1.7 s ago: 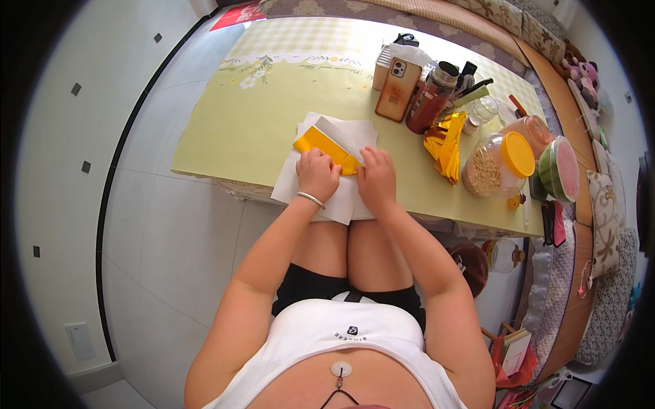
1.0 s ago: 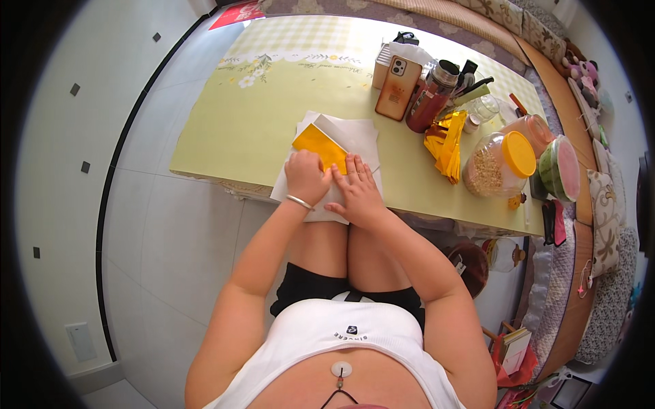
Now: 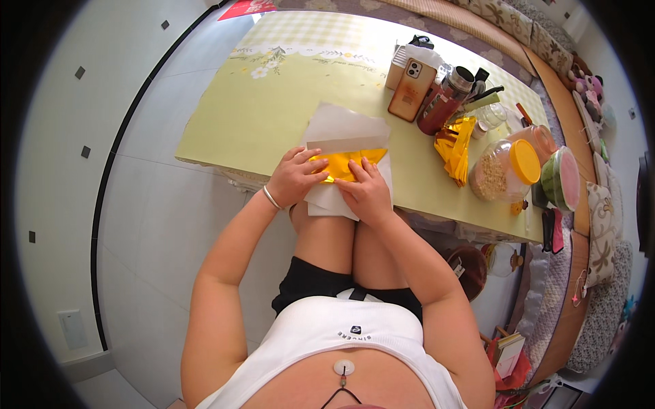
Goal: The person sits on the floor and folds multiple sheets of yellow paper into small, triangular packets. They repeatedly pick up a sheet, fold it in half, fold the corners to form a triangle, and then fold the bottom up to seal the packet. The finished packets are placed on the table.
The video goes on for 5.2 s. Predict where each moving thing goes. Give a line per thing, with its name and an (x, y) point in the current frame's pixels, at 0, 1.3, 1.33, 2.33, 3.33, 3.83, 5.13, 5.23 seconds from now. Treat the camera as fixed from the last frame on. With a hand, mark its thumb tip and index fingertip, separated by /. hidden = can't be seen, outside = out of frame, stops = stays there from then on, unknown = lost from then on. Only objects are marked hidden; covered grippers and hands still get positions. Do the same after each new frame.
folded gold paper packet: (346, 164) (353, 155) (353, 156) (348, 163) (347, 138) (345, 139) (454, 147) (453, 145)
left hand: (317, 177)/(325, 173) (319, 160)/(326, 148) (319, 165)/(327, 153) (330, 161)/(334, 143) (315, 152)/(317, 145) (306, 143)/(307, 141) (333, 191)/(335, 173) (332, 192)/(335, 173)
right hand: (343, 189)/(342, 180) (342, 172)/(339, 156) (342, 172)/(338, 156) (366, 152)/(351, 135) (375, 146)/(377, 142) (379, 150)/(378, 143) (464, 167)/(466, 156) (458, 166)/(459, 155)

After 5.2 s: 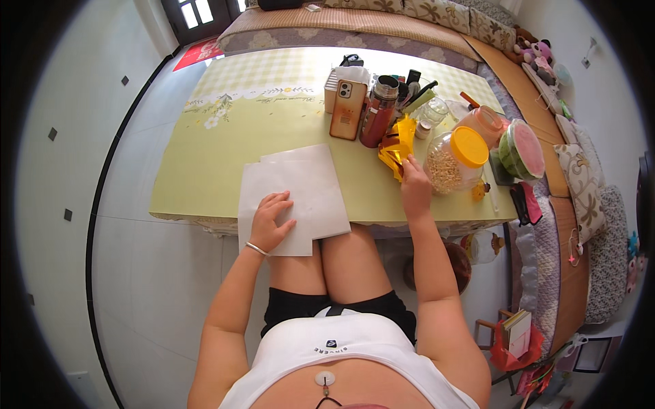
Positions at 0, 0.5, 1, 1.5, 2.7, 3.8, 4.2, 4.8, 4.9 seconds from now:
folded gold paper packet: (397, 151) (394, 151) (394, 142) (395, 141) (392, 147) (334, 197) stops
stack of white-backed sheets: (297, 194) (298, 196) (315, 183) (307, 175) (324, 186) (313, 193) stops
left hand: (292, 221)/(291, 204) (303, 219)/(299, 199) (327, 197)/(317, 173) (373, 177)/(366, 152) (328, 199)/(322, 187) (316, 186)/(318, 167) (308, 188)/(315, 184) (312, 186)/(309, 175) (312, 186)/(308, 176)
right hand: (407, 170)/(406, 160) (396, 169)/(400, 154) (387, 160)/(399, 145) (396, 152)/(397, 141) (402, 161)/(411, 148) (355, 201)/(357, 183) (348, 212)/(345, 200) (339, 191)/(346, 185) (338, 192)/(343, 186)

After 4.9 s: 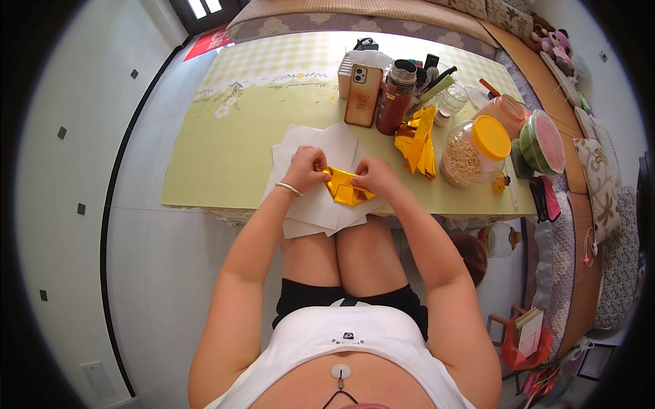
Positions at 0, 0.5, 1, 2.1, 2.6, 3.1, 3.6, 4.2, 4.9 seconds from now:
folded gold paper packet: (346, 186) (349, 177) (374, 168) (407, 145) hidden hidden hidden hidden hidden
bundle of folded gold packets: (417, 142) (417, 142) (417, 142) (417, 128) (409, 137) (407, 152) (406, 166) (372, 176) (361, 172)
left hand: (327, 175)/(323, 165) (330, 156)/(331, 154) (359, 157)/(361, 156) (404, 144)/(401, 143) (395, 138)/(396, 144) (389, 137)/(390, 138) (387, 171)/(384, 158) (344, 179)/(343, 167) (339, 172)/(341, 160)
right hand: (354, 181)/(360, 175) (362, 179)/(364, 179) (384, 169)/(385, 171) (415, 137)/(428, 136) (403, 137)/(409, 140) (402, 150)/(407, 142) (394, 167)/(399, 148) (375, 191)/(405, 155) (389, 189)/(418, 158)

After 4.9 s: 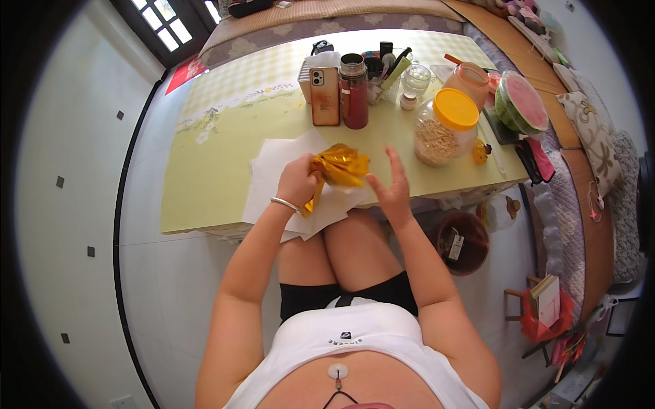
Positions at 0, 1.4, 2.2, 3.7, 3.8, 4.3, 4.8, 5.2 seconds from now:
bundle of folded gold packets: (336, 170) (333, 204) (294, 199) (299, 204) (319, 210) (357, 229) (360, 230) (363, 229)
left hand: (315, 174)/(315, 162) (327, 201)/(331, 185) (286, 201)/(296, 190) (293, 203)/(294, 190) (317, 210)/(315, 193) (360, 228)/(356, 212) (345, 206)/(342, 216) (350, 201)/(340, 215)
right hand: (362, 180)/(386, 145) (323, 191)/(320, 182) (348, 215)/(352, 188) (402, 263)/(403, 248) (394, 244)/(394, 226) (356, 214)/(354, 203) (361, 216)/(357, 202) (356, 225)/(354, 211)

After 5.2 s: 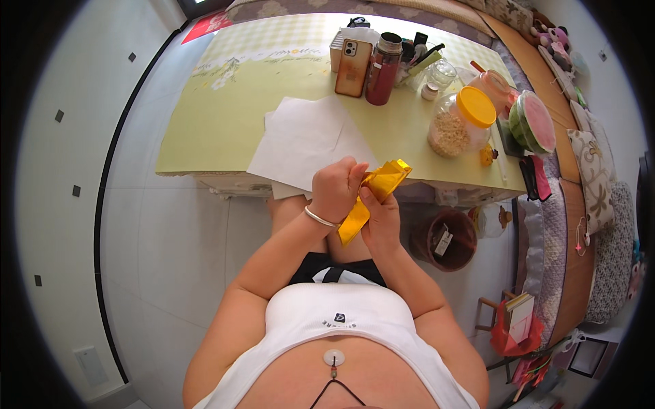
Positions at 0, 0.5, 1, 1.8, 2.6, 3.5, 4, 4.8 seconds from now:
bundle of folded gold packets: (372, 194) (383, 186) (411, 202) (425, 194) (417, 185) (398, 105) (411, 109) (409, 111)
stack of white-backed sheets: (307, 143) (307, 143) (327, 143) (316, 136) stops
left hand: (366, 165)/(351, 178) (377, 209)/(369, 188) (327, 168)/(315, 123) (346, 155)/(326, 119) (406, 199)/(404, 188) (396, 114)/(396, 113) (411, 119)/(403, 120) (401, 114)/(389, 114)
right hand: (365, 190)/(366, 177) (396, 175)/(394, 165) (419, 186)/(419, 177) (430, 178)/(428, 172) (422, 170)/(420, 164) (398, 163)/(401, 154) (397, 167)/(399, 157) (443, 155)/(468, 152)

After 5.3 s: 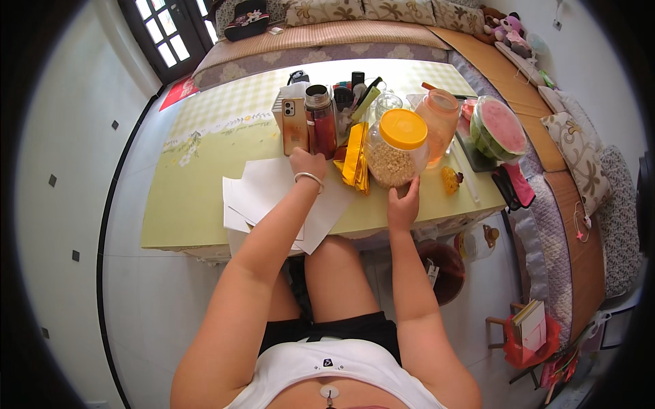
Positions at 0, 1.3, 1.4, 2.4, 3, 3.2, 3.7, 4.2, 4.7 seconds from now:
gold foil sheet with white back: hidden hidden hidden (284, 239) (277, 213) (258, 197) (244, 189) (240, 206) (231, 211)
stack of white-backed sheets: (276, 201) (276, 201) (276, 201) (276, 201) (276, 201) (276, 201) (289, 219) (298, 219) (282, 223)
left hand: (314, 157)/(307, 147) (345, 169)/(340, 172) (339, 170)/(335, 172) (263, 250)/(265, 239) (263, 240)/(255, 227) (236, 227)/(236, 225) (229, 223)/(231, 218) (224, 239)/(224, 232) (215, 245)/(214, 240)
right hand: (394, 188)/(418, 174) (401, 192)/(420, 175) (404, 192)/(422, 177) (320, 234)/(303, 215) (309, 201)/(313, 198) (315, 235)/(315, 196) (298, 246)/(287, 218) (331, 234)/(311, 220) (290, 233)/(293, 201)

